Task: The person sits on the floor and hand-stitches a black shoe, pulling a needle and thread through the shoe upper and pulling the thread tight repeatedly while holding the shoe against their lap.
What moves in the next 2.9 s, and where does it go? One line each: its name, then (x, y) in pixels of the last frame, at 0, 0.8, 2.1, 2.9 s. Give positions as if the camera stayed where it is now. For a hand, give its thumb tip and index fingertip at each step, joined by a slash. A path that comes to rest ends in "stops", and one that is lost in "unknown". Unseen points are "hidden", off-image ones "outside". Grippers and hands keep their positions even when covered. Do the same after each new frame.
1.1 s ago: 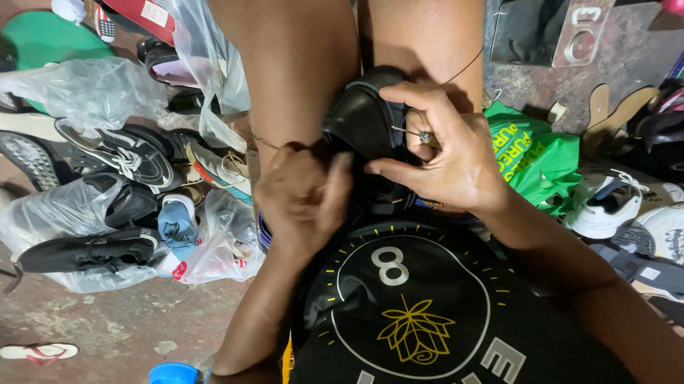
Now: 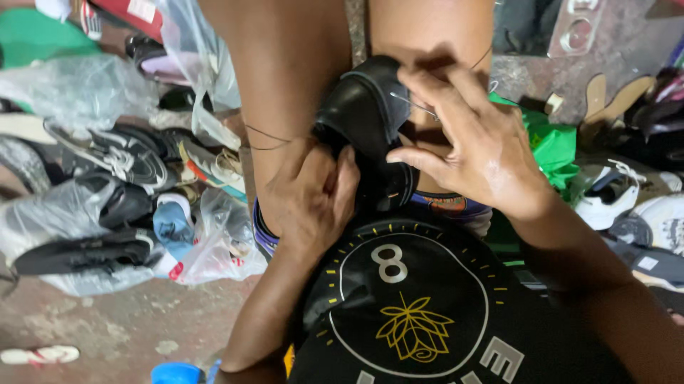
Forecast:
black leather shoe: (367, 128) (359, 120) (383, 126) (378, 122)
metal stitching needle (awl): (417, 106) (398, 116) (408, 121) (402, 113)
black thread: (267, 139) (272, 130) (283, 122) (279, 123)
left hand: (348, 149)/(334, 174) (365, 150)/(354, 152) (382, 146)/(365, 122) (384, 147)/(369, 121)
right hand: (405, 159)/(424, 86) (362, 105)/(384, 117) (434, 128)/(416, 110) (451, 126)/(418, 114)

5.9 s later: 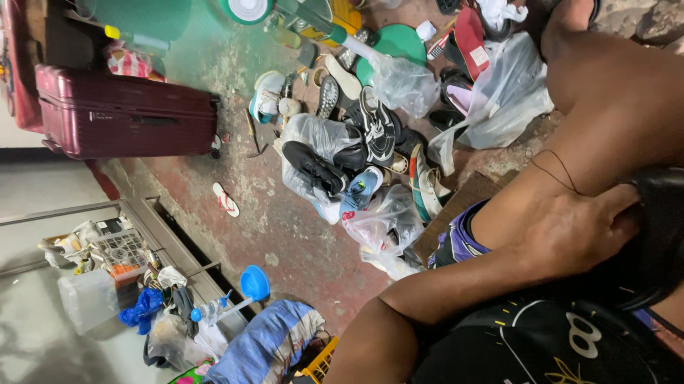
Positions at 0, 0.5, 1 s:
black leather shoe: (654, 237) (648, 239) (671, 239)
left hand: (635, 216)/(630, 208) (618, 224)/(617, 220) (623, 227)/(628, 213)

